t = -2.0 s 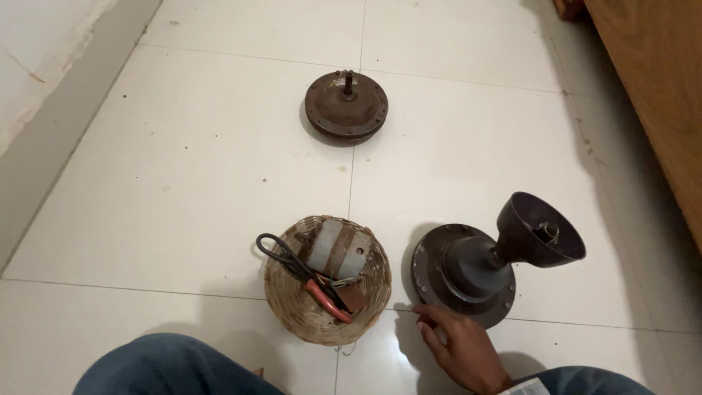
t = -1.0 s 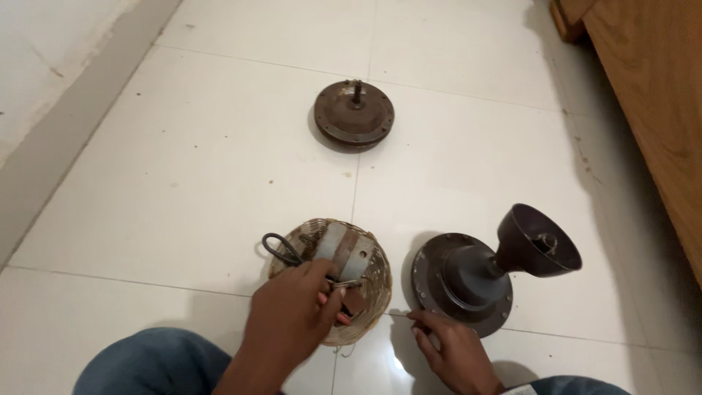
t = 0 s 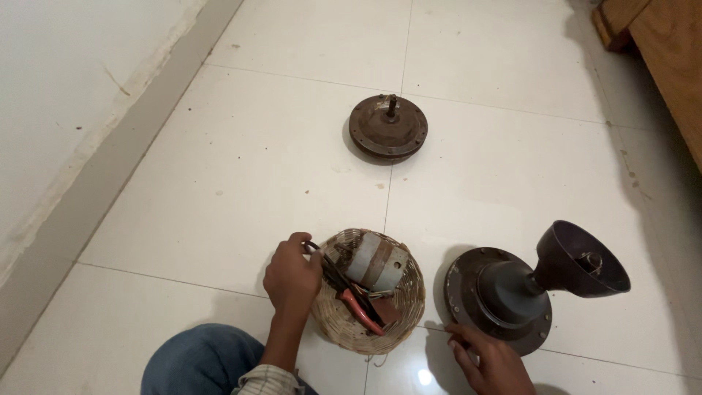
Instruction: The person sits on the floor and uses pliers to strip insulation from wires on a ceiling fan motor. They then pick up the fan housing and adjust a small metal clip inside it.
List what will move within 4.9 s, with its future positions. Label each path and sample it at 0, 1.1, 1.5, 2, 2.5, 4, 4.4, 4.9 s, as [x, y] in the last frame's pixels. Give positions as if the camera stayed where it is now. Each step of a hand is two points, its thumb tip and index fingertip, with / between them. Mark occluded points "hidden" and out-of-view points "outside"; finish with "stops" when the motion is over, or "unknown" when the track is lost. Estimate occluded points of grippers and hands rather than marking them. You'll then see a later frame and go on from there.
round wicker basket: [366, 292] [366, 292] [366, 292] [366, 292] [366, 292] [367, 285] [319, 261] [269, 240]
small grey cylindrical motor: [377, 262] [377, 262] [377, 262] [377, 262] [379, 265] [373, 273] [405, 248] [412, 262]
black metal rod with looped end: [329, 267] [415, 293] [447, 303] [446, 310] [444, 314] hidden [450, 343] [450, 343]
left hand: [320, 254]/[307, 240] [377, 279]/[362, 253] [377, 293]/[355, 244] [381, 292]/[357, 251] [387, 290]/[363, 254] [333, 261]/[331, 254] [285, 274]/[279, 267] [267, 282]/[271, 280]
right hand: [451, 344]/[449, 326] [460, 320]/[468, 309] [452, 323]/[456, 303] [457, 329]/[456, 315] [450, 311]/[457, 301] [383, 295]/[391, 227] [400, 256]/[451, 197] [404, 269]/[448, 224]

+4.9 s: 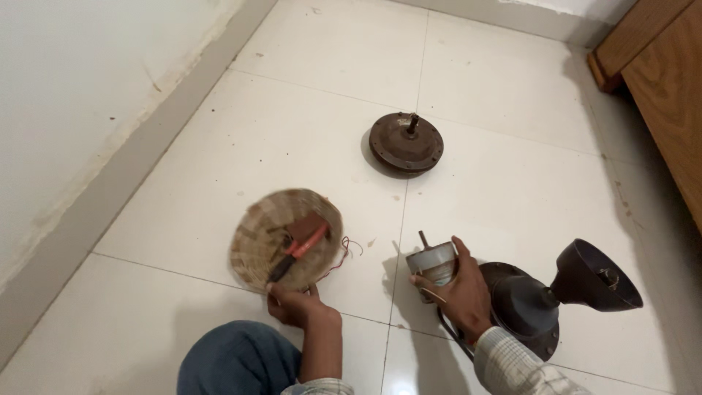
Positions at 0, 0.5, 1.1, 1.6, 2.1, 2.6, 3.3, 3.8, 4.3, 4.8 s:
round wicker basket: [286, 241] [292, 217] stops
small grey cylindrical motor: [433, 269] [414, 282] [411, 301] [409, 298] [405, 298] [412, 277] [422, 284] [417, 288] [412, 286] [418, 285]
left hand: [273, 285]/[275, 285] [368, 267]/[358, 258] [374, 284]/[375, 278] [369, 280]/[371, 274] [368, 278]/[369, 272] [378, 274]/[379, 263] [414, 328]/[396, 260] [415, 320]/[392, 259] [418, 318]/[388, 257] [422, 312]/[396, 255]
right hand: [413, 279]/[456, 239] [408, 312]/[420, 248] [418, 309]/[428, 285] [407, 322]/[426, 278] [401, 331]/[427, 275] [406, 297]/[436, 246] [406, 311]/[436, 246] [407, 314]/[444, 250] [411, 319]/[442, 268] [420, 313]/[443, 265]

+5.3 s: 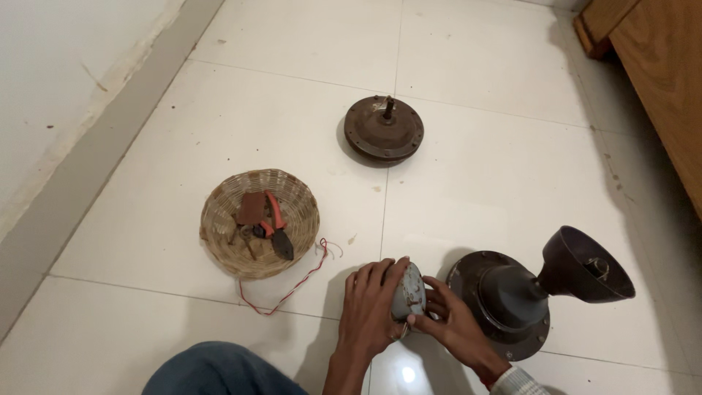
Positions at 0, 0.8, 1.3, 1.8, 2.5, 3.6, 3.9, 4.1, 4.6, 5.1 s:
small grey cylindrical motor: [401, 293] [381, 278] [401, 270] [407, 284] [405, 275] [381, 280] [374, 276] stops
red-handled pliers: [275, 226] [275, 226] [275, 226] [288, 225] [308, 233] [405, 254] [419, 290] [442, 319] [417, 327] [450, 305]
left hand: [410, 325]/[404, 259] [388, 310]/[390, 252] [406, 281]/[402, 253] [414, 269]/[414, 253] [411, 284]/[405, 257] [382, 302]/[394, 251] [384, 301]/[383, 252] [375, 306]/[381, 253] stops
right hand: [412, 318]/[421, 280] [405, 288]/[394, 299] [307, 242]/[306, 226] [303, 261]/[287, 235] [338, 228]/[329, 222] [445, 225]/[423, 239] [460, 240]/[438, 262] [452, 259]/[445, 287] [414, 296]/[403, 301] [439, 310]/[425, 285]

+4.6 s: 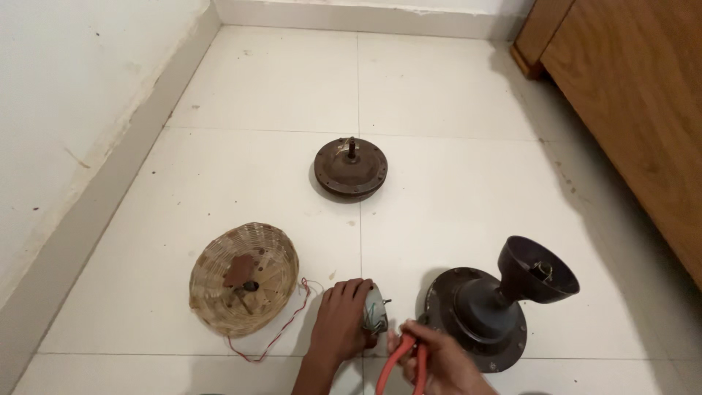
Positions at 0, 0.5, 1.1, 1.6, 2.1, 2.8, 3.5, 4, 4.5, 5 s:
small grey cylindrical motor: [363, 309] [365, 308] [361, 310] [347, 304] [338, 297] [344, 290] [346, 292] [352, 295] stops
red-handled pliers: [409, 353] [436, 326] [429, 338] [420, 334] [411, 316] [417, 314] [420, 314] [414, 346] [406, 338] [408, 337]
left hand: [371, 342]/[370, 284] [371, 339]/[371, 284] [366, 339]/[372, 287] [347, 329]/[367, 282] [335, 323]/[356, 276] [348, 310]/[366, 269] [347, 315]/[367, 271] [350, 319]/[373, 276] [350, 315]/[374, 277] [350, 324]/[373, 280]
right hand: [406, 323]/[396, 329] [428, 332]/[414, 310] [428, 363]/[416, 345] [419, 356]/[402, 345] [407, 336]/[391, 321] [406, 347]/[397, 318] [410, 351]/[400, 318] [426, 361]/[404, 351] [417, 352]/[401, 351] [430, 350]/[404, 345]

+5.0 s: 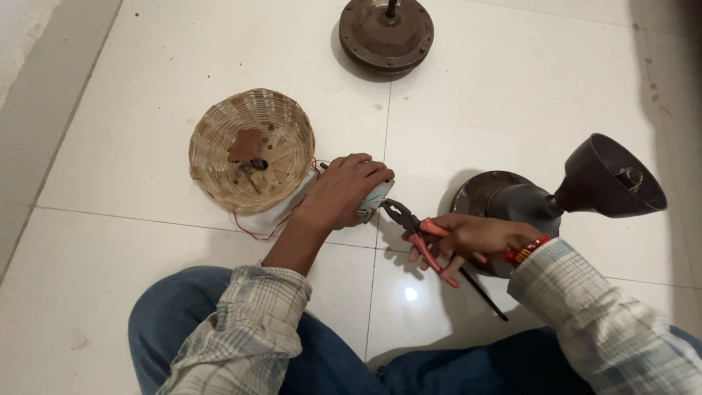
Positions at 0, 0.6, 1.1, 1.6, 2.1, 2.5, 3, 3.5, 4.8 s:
red-handled pliers: [419, 236] [420, 233] [415, 235] [408, 245] [415, 243] [415, 232] [416, 227] [423, 213] [418, 244]
right hand: [439, 251]/[412, 243] [434, 249]/[404, 240] [418, 245]/[401, 245] [387, 258]/[417, 270] [397, 252]/[426, 268] [409, 241]/[422, 252] [418, 228]/[427, 234] [425, 215]/[436, 214] [411, 258]/[405, 265]

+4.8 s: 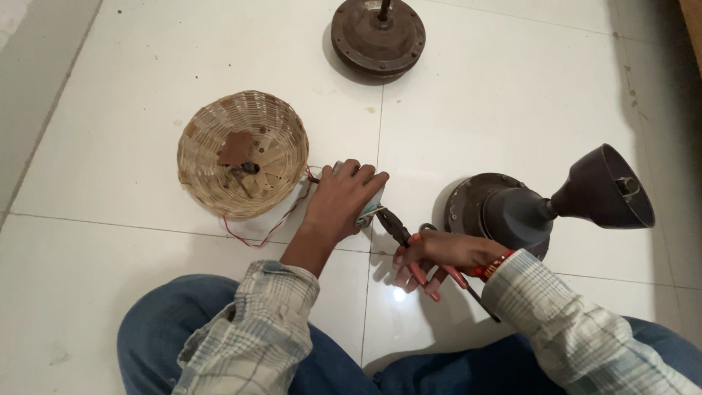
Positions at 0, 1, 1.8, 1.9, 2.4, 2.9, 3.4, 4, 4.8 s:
small grey cylindrical motor: [355, 192] [360, 191] [360, 191] [361, 190] [360, 193] [362, 195] [364, 194] [362, 195] [373, 194]
left hand: [357, 217]/[383, 177] [358, 207]/[380, 161] [380, 220]/[381, 161] [385, 215]/[381, 163] [366, 227]/[379, 168] [366, 230]/[374, 167] [368, 228]/[378, 166] [366, 230]/[380, 168] [372, 210]/[397, 174]
right hand: [405, 261]/[398, 269] [402, 262]/[389, 256] [410, 256]/[398, 241] [409, 256]/[398, 242] [406, 264]/[398, 247] [405, 267]/[401, 250] [395, 253]/[399, 242] [396, 252]/[395, 247] [412, 261]/[407, 263]

